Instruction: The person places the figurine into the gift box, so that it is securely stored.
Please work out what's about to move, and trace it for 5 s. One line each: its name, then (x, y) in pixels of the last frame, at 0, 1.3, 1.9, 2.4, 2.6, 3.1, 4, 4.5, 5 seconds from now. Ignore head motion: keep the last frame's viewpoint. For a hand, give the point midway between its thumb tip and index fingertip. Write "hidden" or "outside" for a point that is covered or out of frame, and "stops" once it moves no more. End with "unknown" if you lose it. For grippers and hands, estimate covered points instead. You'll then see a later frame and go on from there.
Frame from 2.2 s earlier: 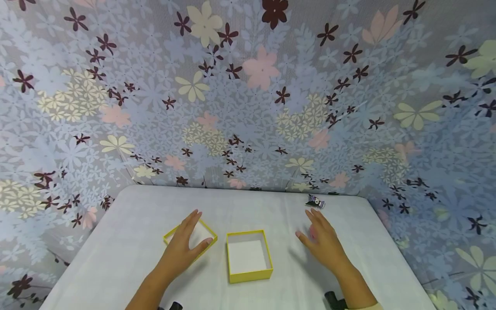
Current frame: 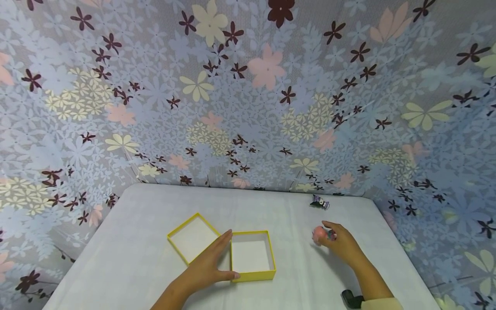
pink figurine: (323, 234) (319, 237) (314, 238) (308, 239) (304, 240) (297, 241) (275, 244) (262, 250) (252, 253)
right hand: (324, 229) (322, 236) (314, 233) (309, 236) (305, 236) (298, 236) (277, 240) (265, 246) (256, 249)

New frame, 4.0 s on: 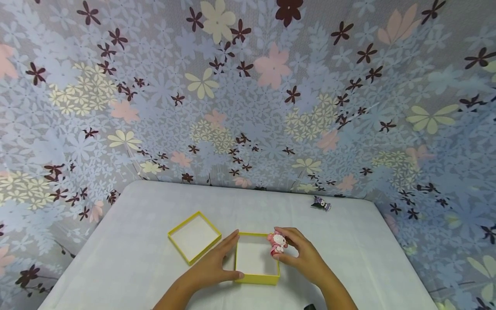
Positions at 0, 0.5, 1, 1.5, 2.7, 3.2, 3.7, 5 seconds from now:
pink figurine: (277, 244) (264, 250) (254, 253) (248, 256) stops
right hand: (279, 240) (267, 246) (258, 249) (253, 253) (252, 258) (255, 249) (263, 238) (299, 207)

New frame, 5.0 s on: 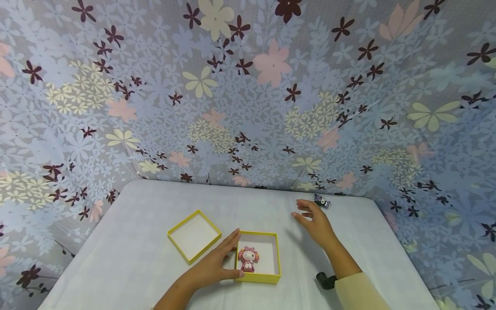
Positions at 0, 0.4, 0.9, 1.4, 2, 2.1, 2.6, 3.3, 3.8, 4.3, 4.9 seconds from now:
black and purple figurine: (322, 201) (322, 201) (320, 203) (323, 201) (323, 202) (323, 202) (321, 202) (320, 205) (318, 207) (315, 206) (307, 208)
right hand: (299, 206) (306, 200) (317, 197) (325, 197) (328, 200) (328, 201) (326, 202) (325, 202) (319, 205) (316, 204) (307, 205)

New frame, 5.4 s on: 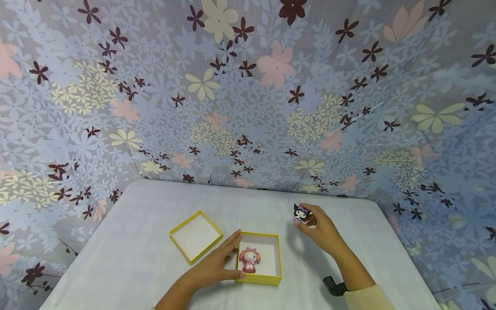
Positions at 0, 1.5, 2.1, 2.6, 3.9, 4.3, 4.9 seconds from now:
black and purple figurine: (301, 215) (276, 247) (269, 254) (269, 258) (269, 261) stops
left hand: (250, 251) (251, 251) (251, 251) (251, 251) (251, 251) (251, 250) (238, 237)
right hand: (301, 212) (278, 246) (272, 252) (271, 255) (269, 258) (275, 253) (279, 254)

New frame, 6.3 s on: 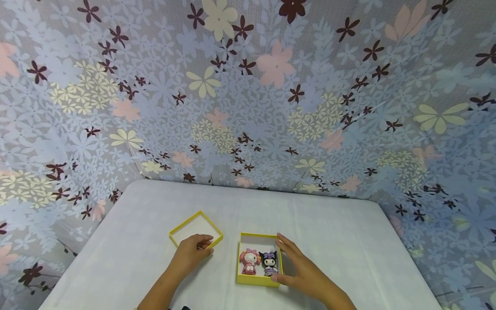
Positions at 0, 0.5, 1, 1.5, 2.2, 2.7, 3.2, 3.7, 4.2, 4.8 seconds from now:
yellow box lid: (196, 237) (200, 234) (206, 230) (209, 228) (214, 226) (225, 228) (232, 236) (234, 241) (238, 245) (249, 250)
yellow gift box base: (259, 259) (259, 259) (259, 259) (259, 259) (259, 259) (259, 259) (258, 259) (258, 259) (257, 260) (256, 270)
left hand: (220, 245) (217, 244) (223, 232) (217, 221) (218, 219) (218, 212) (224, 216) (228, 221) (236, 231) (245, 238)

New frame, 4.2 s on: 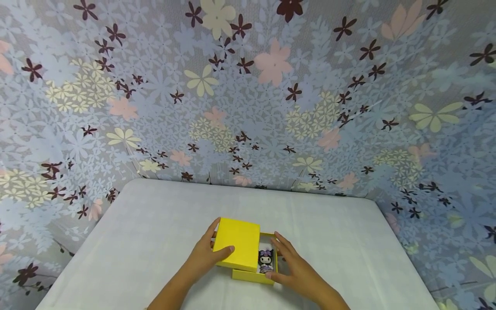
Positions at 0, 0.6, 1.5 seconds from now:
yellow box lid: (236, 244) (247, 248) (255, 249)
yellow gift box base: (256, 258) (254, 269) (253, 274)
left hand: (235, 230) (244, 236) (249, 242)

